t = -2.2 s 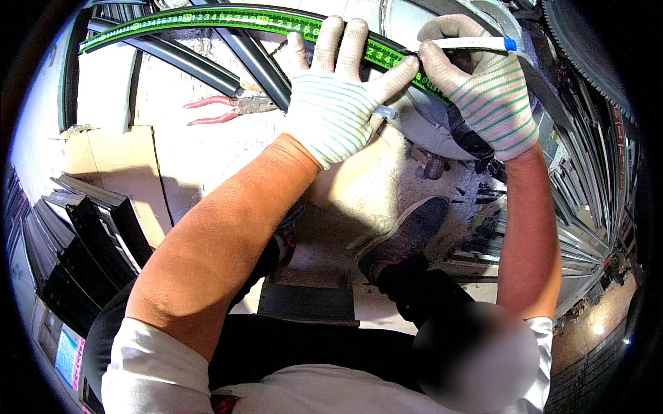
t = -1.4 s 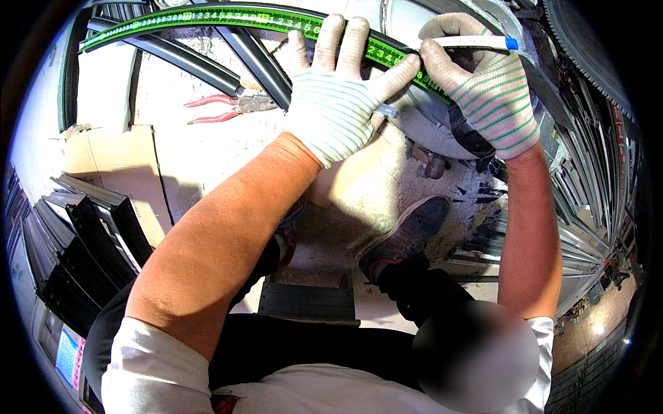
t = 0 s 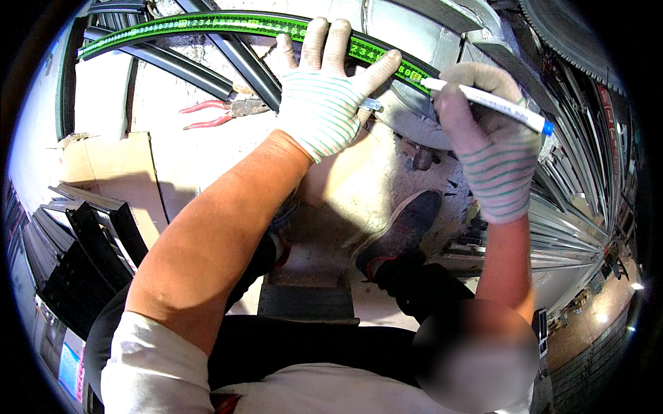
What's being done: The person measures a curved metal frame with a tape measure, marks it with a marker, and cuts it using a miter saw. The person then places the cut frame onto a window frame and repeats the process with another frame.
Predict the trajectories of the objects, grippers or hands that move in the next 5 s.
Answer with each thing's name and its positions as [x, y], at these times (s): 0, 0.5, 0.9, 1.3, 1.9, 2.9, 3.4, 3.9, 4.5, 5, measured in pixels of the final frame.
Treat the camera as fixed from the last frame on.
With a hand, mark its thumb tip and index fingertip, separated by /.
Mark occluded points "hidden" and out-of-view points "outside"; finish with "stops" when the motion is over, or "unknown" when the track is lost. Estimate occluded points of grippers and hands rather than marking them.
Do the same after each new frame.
black tape measure with green tape: [427, 87] [459, 107] [458, 113] [459, 112] [455, 113] [451, 110] [452, 110] [451, 109] [440, 100] [437, 109]
white marker with blue end: [489, 101] [443, 131] [413, 117] [410, 111] [380, 175] [392, 181] [405, 174] hidden hidden hidden
left hand: [363, 99]/[401, 58] [366, 105]/[401, 58] [377, 102]/[398, 56] [374, 100]/[397, 56] [363, 96]/[396, 56] [366, 95]/[397, 56] [364, 94]/[396, 53] [364, 94]/[398, 55] [362, 95]/[396, 54] [336, 37]/outside
right hand: [443, 97]/[448, 78] [402, 117]/[407, 112] [378, 106]/[379, 104] [377, 98]/[371, 101] [368, 170]/[371, 161] [379, 169]/[380, 162] [394, 161]/[382, 163] [435, 161]/[439, 162] [423, 102]/[448, 82] [422, 109]/[445, 88]

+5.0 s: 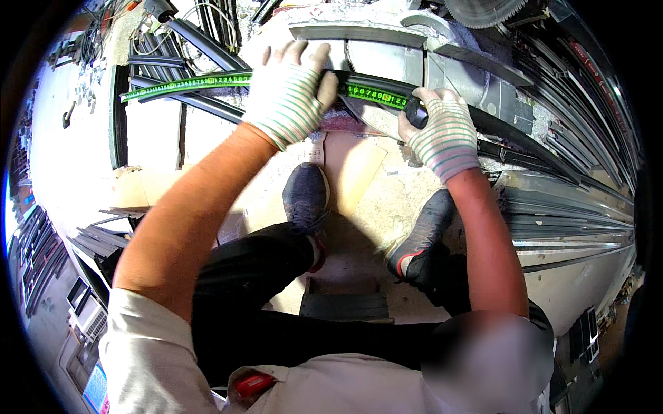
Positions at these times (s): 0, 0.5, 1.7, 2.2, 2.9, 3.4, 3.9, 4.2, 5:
curved black metal frame: [352, 79] [346, 82] [332, 60] [326, 68] [364, 62] [372, 57] [371, 56] [374, 58] [372, 51]
black tape measure with green tape: [416, 112] [372, 195] [377, 190] stops
left hand: [329, 77]/[325, 43] [264, 89]/[268, 54] [240, 65]/[238, 44] [229, 74]/[230, 51] [293, 75]/[278, 56] [304, 60]/[288, 48] [309, 59]/[286, 49] [308, 62]/[287, 46] [310, 57]/[285, 44]
right hand: [404, 115]/[418, 94] [365, 199]/[375, 178] [525, 136]/[489, 112] [541, 129]/[516, 107] [526, 96]/[511, 79] [513, 87]/[499, 85] [524, 87]/[511, 84] [531, 94]/[523, 95] [534, 93]/[529, 93]

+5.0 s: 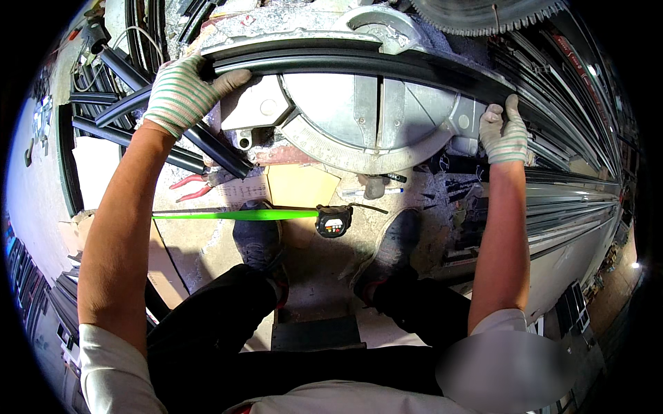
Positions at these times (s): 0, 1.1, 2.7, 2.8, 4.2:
curved black metal frame: [316, 61] [321, 61] [301, 62] [302, 62] [293, 60]
miter saw with blue handle: [485, 14] [485, 14] [523, 46] [524, 60] [509, 110]
left hand: [242, 79]/[215, 65] [251, 82]/[217, 66] stops

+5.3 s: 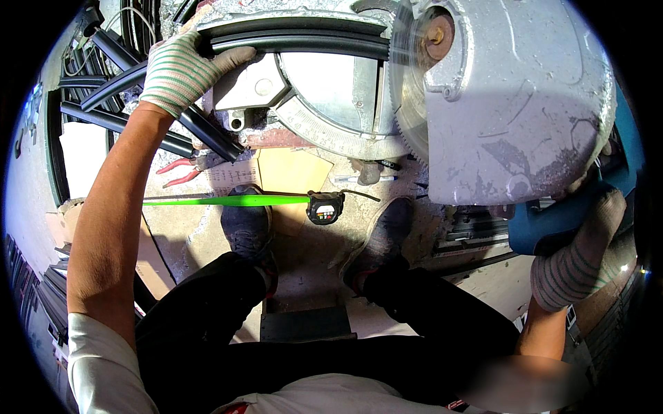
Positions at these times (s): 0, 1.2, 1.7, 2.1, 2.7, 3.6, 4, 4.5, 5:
curved black metal frame: [290, 41] [276, 42] [264, 34] [249, 35] stops
miter saw with blue handle: [510, 103] [510, 71] [495, 49] [487, 49] [477, 49] [475, 42] [480, 47] stops
left hand: [253, 60]/[222, 39] [257, 57]/[231, 41] [260, 53]/[243, 29] [262, 57]/[217, 39] [263, 57]/[218, 36] [262, 57]/[219, 42] [263, 57]/[216, 41] [262, 57]/[217, 39] [261, 55]/[221, 44]

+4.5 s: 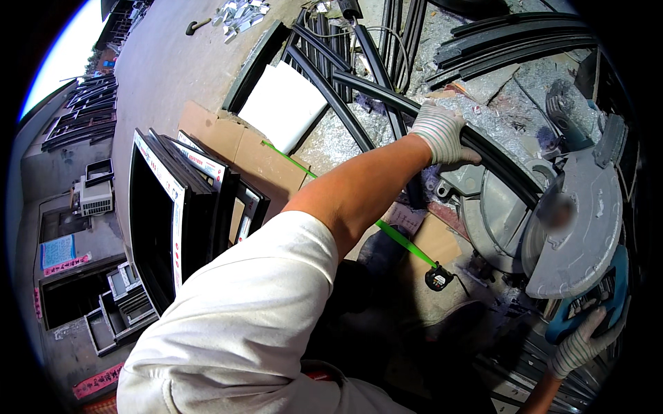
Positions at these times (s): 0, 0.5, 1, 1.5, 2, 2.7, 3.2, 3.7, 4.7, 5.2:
right hand: [605, 308]/[623, 308] [605, 310]/[621, 306] [604, 309]/[621, 309] [603, 310]/[620, 311] [601, 311]/[618, 311] [598, 309]/[618, 308] [597, 313]/[616, 309] [593, 312]/[614, 309] [589, 314]/[609, 312] [588, 314]/[607, 313]

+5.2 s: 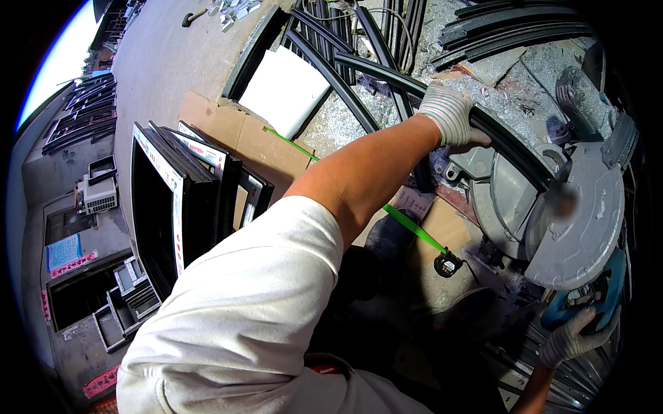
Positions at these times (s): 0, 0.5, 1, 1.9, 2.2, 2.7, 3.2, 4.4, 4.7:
curved black metal frame: [485, 122] [485, 121] [484, 122] [484, 121] [484, 120] [476, 115] [417, 109] [345, 262] [226, 179]
miter saw with blue handle: [579, 217] [578, 217] [577, 217] [575, 218] [574, 217] [606, 201] hidden hidden hidden
left hand: [486, 145]/[461, 110] [487, 145]/[461, 111] [487, 145]/[461, 111] [487, 144]/[461, 108] [486, 142]/[463, 107] [484, 144]/[477, 111] [436, 137]/[402, 97] [343, 299]/[294, 238] [204, 155]/[220, 116]
right hand: [597, 306]/[615, 308] [593, 308]/[612, 308] [590, 308]/[610, 308] [585, 307]/[607, 310] [580, 307]/[604, 310] unknown

